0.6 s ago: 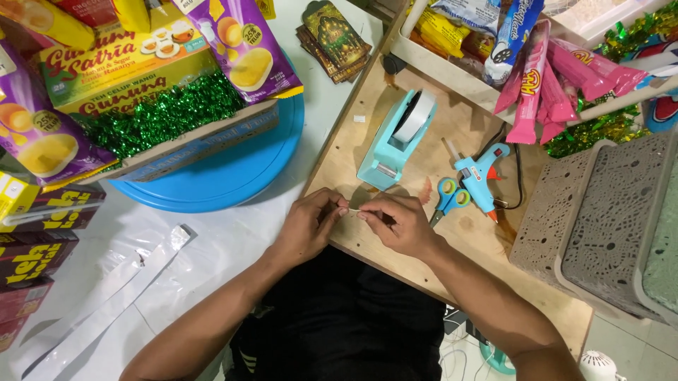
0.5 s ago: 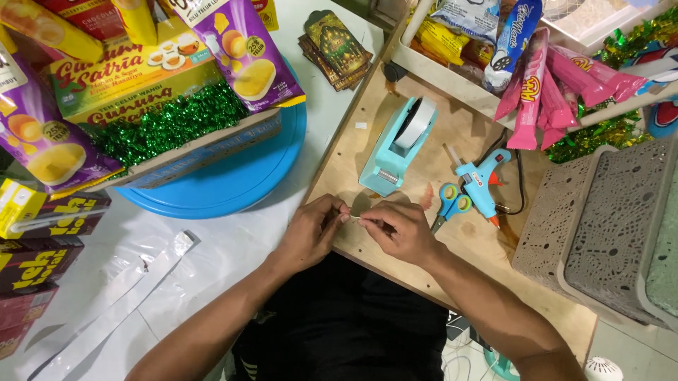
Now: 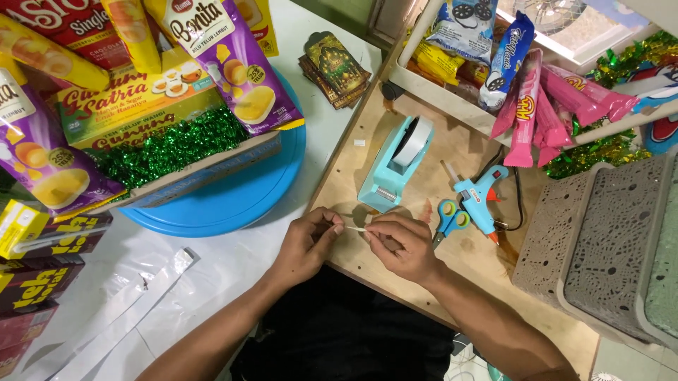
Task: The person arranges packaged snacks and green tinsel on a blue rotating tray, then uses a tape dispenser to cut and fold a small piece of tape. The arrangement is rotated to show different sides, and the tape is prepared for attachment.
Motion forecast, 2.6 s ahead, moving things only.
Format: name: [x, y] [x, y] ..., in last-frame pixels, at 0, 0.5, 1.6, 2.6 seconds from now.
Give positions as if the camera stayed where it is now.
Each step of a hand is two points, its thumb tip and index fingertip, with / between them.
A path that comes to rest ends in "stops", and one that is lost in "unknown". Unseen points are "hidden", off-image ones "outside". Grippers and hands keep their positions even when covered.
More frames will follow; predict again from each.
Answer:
left hand: [341, 226]/[343, 227] [344, 226]/[343, 224] [341, 233]/[338, 237] [347, 235]/[338, 244]
right hand: [367, 228]/[363, 228] [369, 227]/[366, 222] [364, 242]/[365, 239] [359, 241]/[362, 240]

